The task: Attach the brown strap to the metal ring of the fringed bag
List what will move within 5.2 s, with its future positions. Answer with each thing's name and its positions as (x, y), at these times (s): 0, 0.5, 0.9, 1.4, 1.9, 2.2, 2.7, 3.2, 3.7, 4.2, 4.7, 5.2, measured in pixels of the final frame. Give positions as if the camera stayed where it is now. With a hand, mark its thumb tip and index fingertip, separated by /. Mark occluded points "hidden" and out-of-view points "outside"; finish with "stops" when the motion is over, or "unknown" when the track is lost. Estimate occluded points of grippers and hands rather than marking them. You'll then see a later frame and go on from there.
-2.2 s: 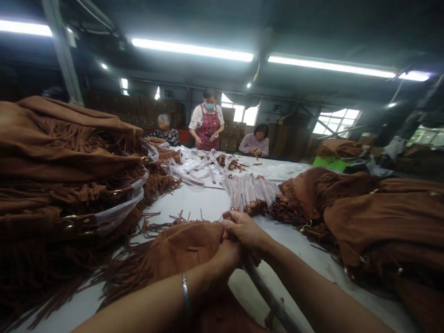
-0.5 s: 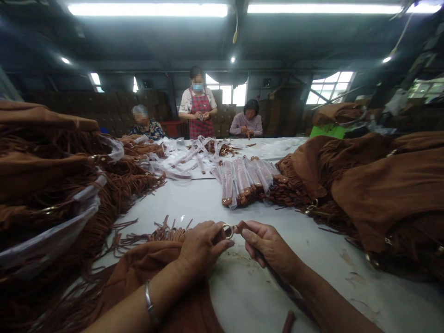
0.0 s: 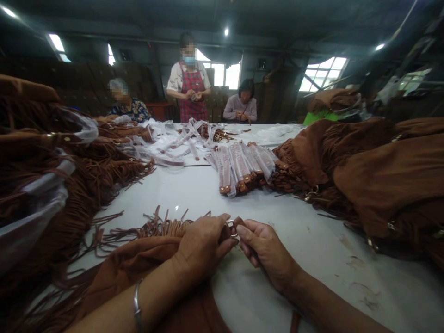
brown fringed suede bag: (163, 291) (165, 305) (166, 304) (163, 304) (162, 317) (161, 318) (162, 327) (164, 325) (167, 320) (165, 331) (165, 329) (165, 323)
brown strap in clear plastic sleeve: (291, 303) (326, 283) (322, 279) (324, 286) (320, 296) (306, 301) (317, 303) (315, 304) (304, 304) (307, 307) (308, 298) (316, 298)
left hand: (234, 241)/(232, 226) (241, 249)/(229, 248) (239, 256)/(231, 252) (235, 256)/(230, 253) (235, 254)/(225, 255) (231, 250)/(222, 251) (233, 264)/(227, 264) (233, 261)/(224, 260) (233, 252)/(226, 254) (240, 276)/(232, 267) (241, 280)/(231, 268) (248, 274)/(234, 263)
right hand: (238, 225)/(235, 236) (255, 236)/(255, 249) (257, 274)/(262, 279) (250, 267)/(258, 274) (245, 265)/(253, 272) (238, 255)/(249, 264) (244, 260)/(253, 267) (242, 258)/(253, 266) (236, 243)/(248, 251) (242, 258)/(249, 261) (243, 260)/(249, 265) (247, 248)/(255, 256)

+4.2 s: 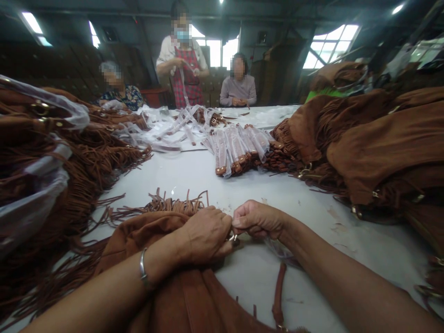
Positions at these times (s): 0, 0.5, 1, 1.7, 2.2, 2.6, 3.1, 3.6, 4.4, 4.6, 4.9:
brown fringed suede bag: (168, 279) (167, 279) (165, 275) (166, 277) (165, 274) (165, 277) (170, 283) (170, 288) (177, 263) (178, 267) (190, 267)
brown strap in clear plastic sleeve: (289, 257) (289, 251) (296, 250) (291, 253) (289, 253) (289, 260) (293, 245) (290, 249) (294, 247) (317, 265) (294, 255)
left hand: (233, 239)/(226, 233) (234, 243)/(226, 234) (240, 237)/(228, 230) (237, 241)/(229, 234) (232, 228)/(221, 225) (230, 232)/(223, 229) (235, 242)/(221, 240) (231, 248)/(226, 243) (237, 211)/(234, 213) (239, 201)/(234, 204) (238, 189)/(235, 188)
right hand: (233, 223)/(241, 227) (234, 224)/(241, 230) (238, 215)/(246, 222) (234, 221)/(243, 225) (230, 217)/(241, 232) (229, 220)/(241, 233) (230, 237)/(249, 243) (230, 241)/(241, 237) (244, 193)/(247, 207) (275, 209)/(272, 211) (270, 222)/(266, 225)

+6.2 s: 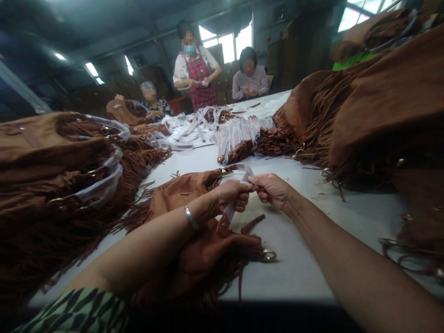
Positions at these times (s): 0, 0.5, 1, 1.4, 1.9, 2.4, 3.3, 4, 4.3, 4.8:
brown fringed suede bag: (191, 236) (191, 236) (191, 236) (180, 227) (172, 202) (166, 203) (167, 203) (160, 203) (157, 202) (163, 203)
brown strap in clear plastic sleeve: (244, 178) (237, 171) (239, 174) (244, 175) (235, 177) (226, 179) (227, 183) (221, 182) (219, 182) (227, 177)
right hand: (247, 178)/(254, 186) (241, 190)/(231, 185) (235, 193)/(236, 193) (246, 178)/(249, 185) (242, 182)/(246, 191) (237, 185)/(241, 198) (227, 197)/(234, 203) unknown

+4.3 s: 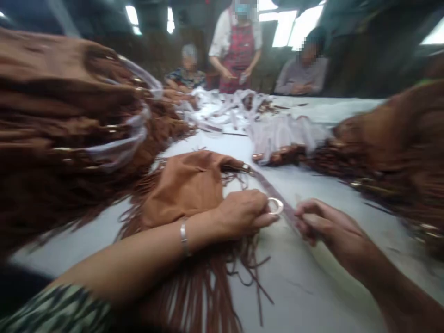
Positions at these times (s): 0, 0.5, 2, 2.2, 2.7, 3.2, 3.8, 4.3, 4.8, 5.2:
brown strap in clear plastic sleeve: (277, 197) (291, 194) (293, 200) (293, 200) (293, 195) (296, 198) (295, 196) (292, 196) (292, 199) (291, 201)
left hand: (283, 220)/(268, 215) (289, 231)/(269, 217) (285, 235)/(271, 222) (284, 233)/(270, 221) (281, 225)/(269, 217) (282, 225)/(269, 218) (283, 229)/(268, 219) (278, 231)/(270, 222) (276, 226)/(268, 219) (271, 224)/(269, 221)
right hand: (309, 219)/(306, 223) (307, 222)/(305, 234) (301, 238)/(300, 230) (303, 239)/(299, 233) (292, 237)/(289, 238) (290, 238)/(287, 239) (293, 236)/(289, 237) (293, 241)/(296, 241) (293, 233)/(297, 239) (297, 237)/(299, 242)

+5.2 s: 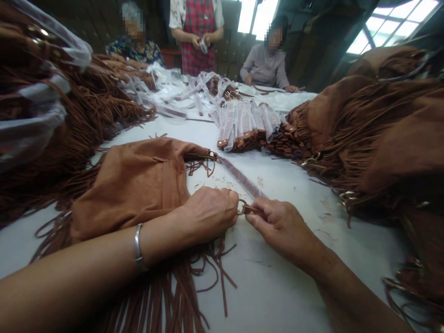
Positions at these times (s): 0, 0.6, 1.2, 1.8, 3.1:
left hand: (229, 207)/(228, 205) (230, 219)/(228, 214) (233, 221)/(227, 221) (242, 220)/(229, 214) (238, 234)/(232, 222)
right hand: (252, 215)/(253, 220) (250, 219)/(253, 225) (242, 203)/(249, 227) (246, 193)/(253, 217) (243, 198)/(255, 218)

